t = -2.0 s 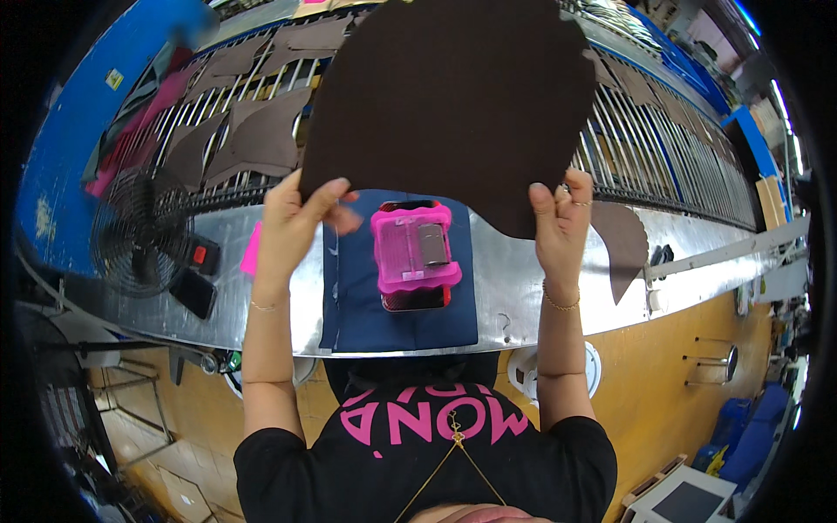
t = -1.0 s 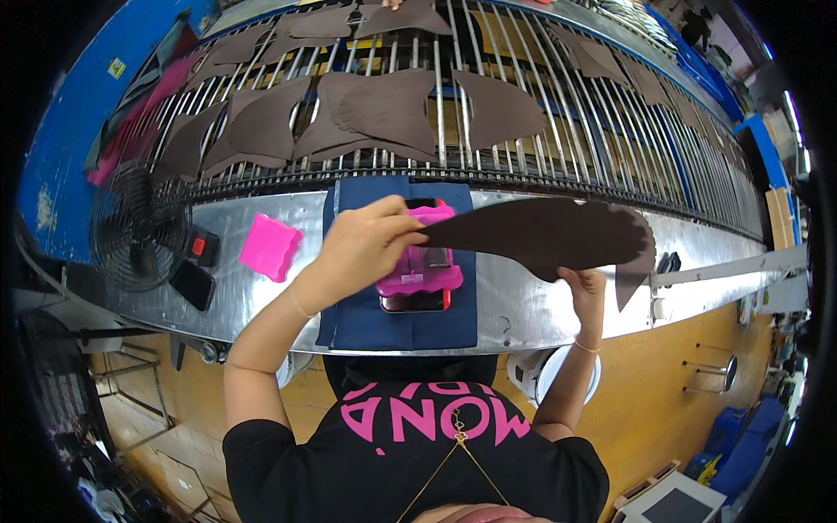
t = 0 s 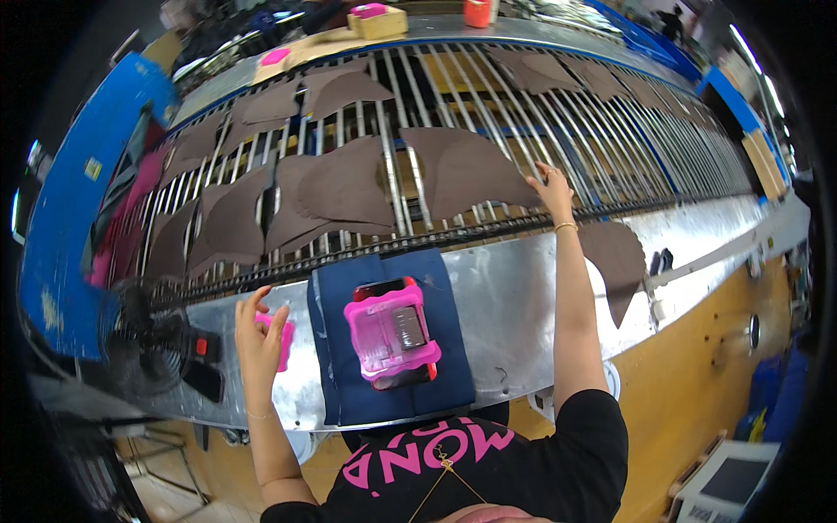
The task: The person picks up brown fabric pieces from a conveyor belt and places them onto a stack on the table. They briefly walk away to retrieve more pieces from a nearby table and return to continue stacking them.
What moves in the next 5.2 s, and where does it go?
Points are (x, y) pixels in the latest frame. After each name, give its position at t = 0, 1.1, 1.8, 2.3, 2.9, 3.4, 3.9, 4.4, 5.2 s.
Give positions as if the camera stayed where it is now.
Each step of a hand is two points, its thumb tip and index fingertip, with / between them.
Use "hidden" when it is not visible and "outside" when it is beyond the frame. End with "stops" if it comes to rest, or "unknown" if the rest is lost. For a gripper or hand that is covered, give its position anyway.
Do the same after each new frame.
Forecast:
brown scalloped fabric piece: (475, 173) (437, 248) (437, 248) (437, 248) (437, 248) (437, 248) (437, 248) hidden hidden
brown scalloped fabric piece: (615, 261) (552, 171) (320, 247) (412, 264) (593, 280) (539, 201) (438, 151) (378, 146) hidden
left hand: (284, 309)/(268, 289) (328, 311)/(295, 272) (235, 347)/(233, 342) (305, 339)/(303, 335) (473, 297)/(468, 291) (554, 114)/(556, 93) (263, 222)/(251, 190) (344, 458)/(336, 446) outside/(487, 522)
right hand: (531, 182)/(538, 168) (590, 244)/(605, 211) (402, 313)/(401, 287) (473, 306)/(469, 297) (589, 322)/(593, 310) (576, 234)/(578, 216) (457, 169)/(466, 171) (411, 180)/(417, 172) outside

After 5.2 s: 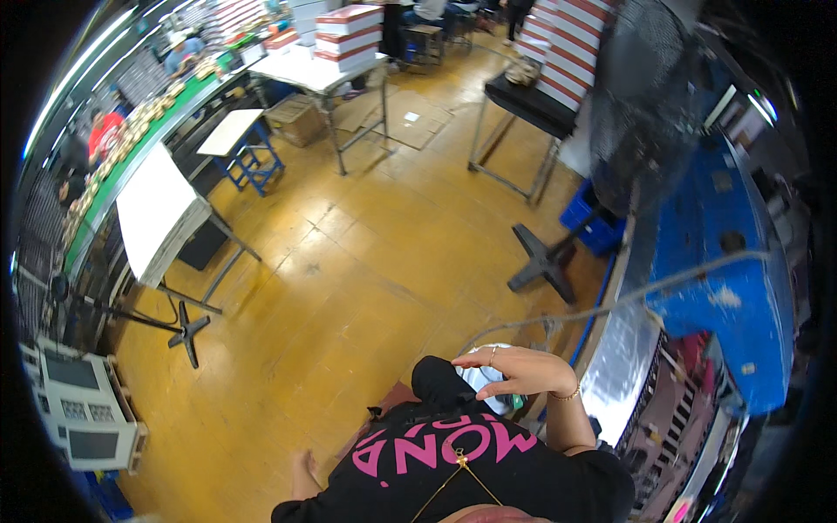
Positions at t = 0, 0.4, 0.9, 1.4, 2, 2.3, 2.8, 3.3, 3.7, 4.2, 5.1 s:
left hand: (308, 447)/(311, 449) (343, 408)/(343, 412) (326, 232)/(326, 234) (346, 152)/(345, 153) (407, 98)/(404, 101) (421, 80)/(418, 82) (467, 65)/(465, 68) (454, 55)/(451, 54) (487, 35)/(485, 36) (505, 19)/(500, 21) (524, 8)/(522, 9)
right hand: (474, 398)/(456, 360) (418, 268)/(397, 248) (407, 149)/(399, 137) (422, 94)/(427, 91) (460, 48)/(464, 47) (464, 39)/(468, 40) (489, 33)/(491, 35) (503, 25)/(504, 27) (516, 21)/(517, 23) (518, 13)/(517, 16) (541, 10)/(542, 13)

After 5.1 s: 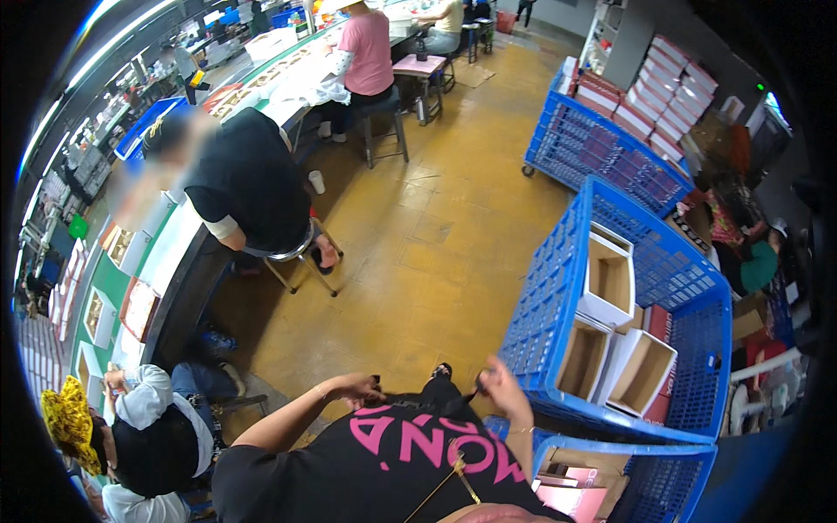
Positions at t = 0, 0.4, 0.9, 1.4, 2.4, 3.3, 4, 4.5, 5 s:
left hand: (386, 397)/(375, 400) (433, 272)/(437, 280) (484, 188)/(475, 192) (528, 150)/(523, 156) (653, 173)/(645, 174) (737, 228)/(733, 232) (748, 267)/(745, 270) (752, 279)/(754, 274) (749, 294)/(748, 303)
right hand: (482, 377)/(490, 360) (501, 286)/(498, 279) (532, 215)/(538, 218) (560, 155)/(560, 156) (658, 178)/(662, 188) (742, 233)/(750, 243) (757, 298)/(755, 311) (760, 337)/(754, 347) (765, 311)/(763, 322)

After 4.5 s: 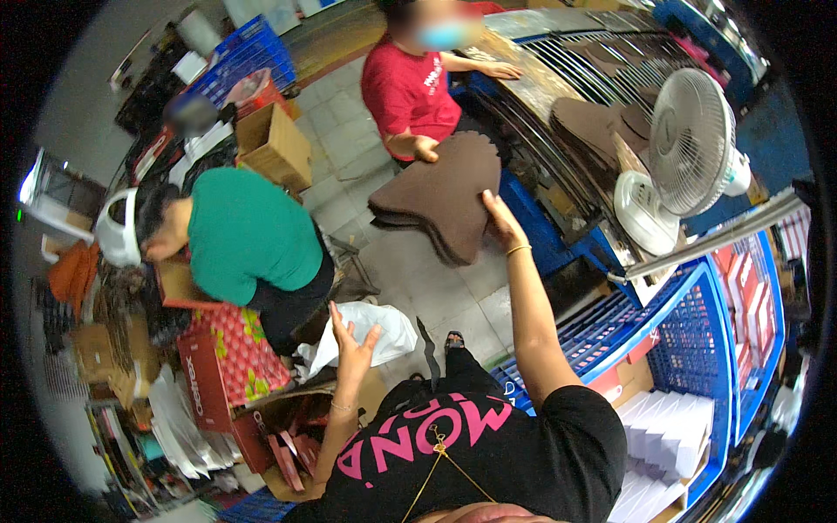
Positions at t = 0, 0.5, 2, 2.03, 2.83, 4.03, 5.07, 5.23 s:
stack of brown fabric pieces: (445, 194) (501, 246) outside outside hidden hidden hidden hidden
left hand: (377, 327)/(332, 304) (432, 320)/(432, 291) outside outside outside (730, 489)/(723, 496) (784, 374)/(781, 375) (790, 357)/(787, 357)
right hand: (483, 192)/(486, 187) (505, 269)/(519, 250) outside outside outside unknown

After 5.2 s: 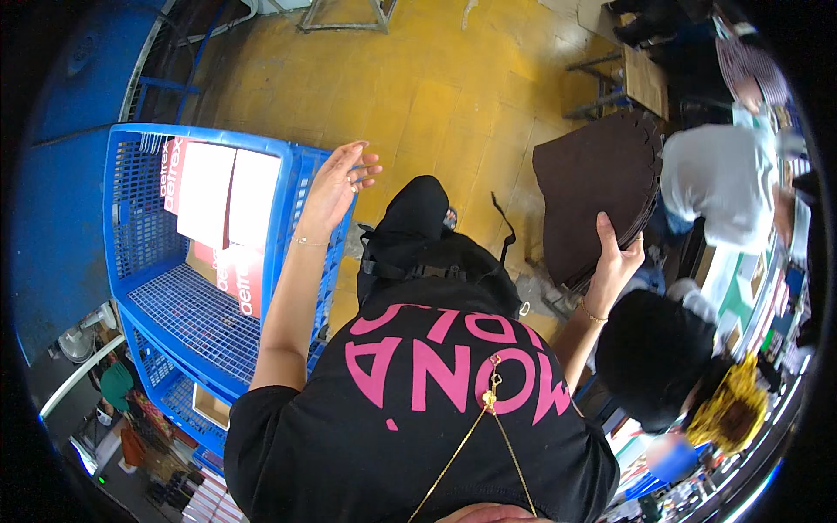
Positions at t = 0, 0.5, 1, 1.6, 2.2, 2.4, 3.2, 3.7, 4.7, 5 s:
stack of brown fabric pieces: (595, 194) (588, 3) outside hidden hidden hidden hidden hidden hidden hidden
left hand: (355, 149)/(364, 147) outside outside outside unknown
right hand: (604, 211)/(614, 202) (601, 0)/(609, 5) outside unknown

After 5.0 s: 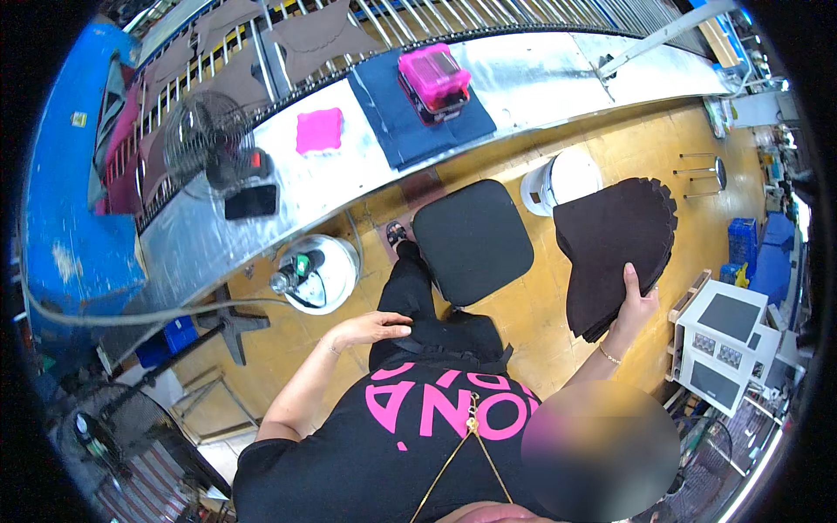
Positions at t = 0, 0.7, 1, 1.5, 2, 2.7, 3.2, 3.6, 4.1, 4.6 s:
stack of brown fabric pieces: (615, 248) (558, 106) (542, 61) (529, 71) (567, 59) (564, 57) (552, 42) stops
brown scalloped fabric piece: hidden hidden hidden hidden hidden (567, 49) outside (410, 0) (402, 48) (502, 59)
left hand: (409, 334)/(411, 325) (359, 264)/(360, 252) (379, 233)/(375, 220) (437, 220)/(426, 212) (435, 227)/(421, 221) (452, 201)/(433, 197) (423, 122)/(401, 109) (350, 60)/(340, 56) (337, 89)/(328, 89) (436, 59)/(432, 57)
right hand: (629, 267)/(638, 260) (586, 121)/(598, 120) (579, 70)/(581, 73) (556, 65)/(553, 66) (586, 57)/(595, 57) (583, 72)/(602, 78) (585, 30)/(586, 29) (468, 39)/(468, 30) (463, 53)/(453, 46) (530, 73)/(528, 68)

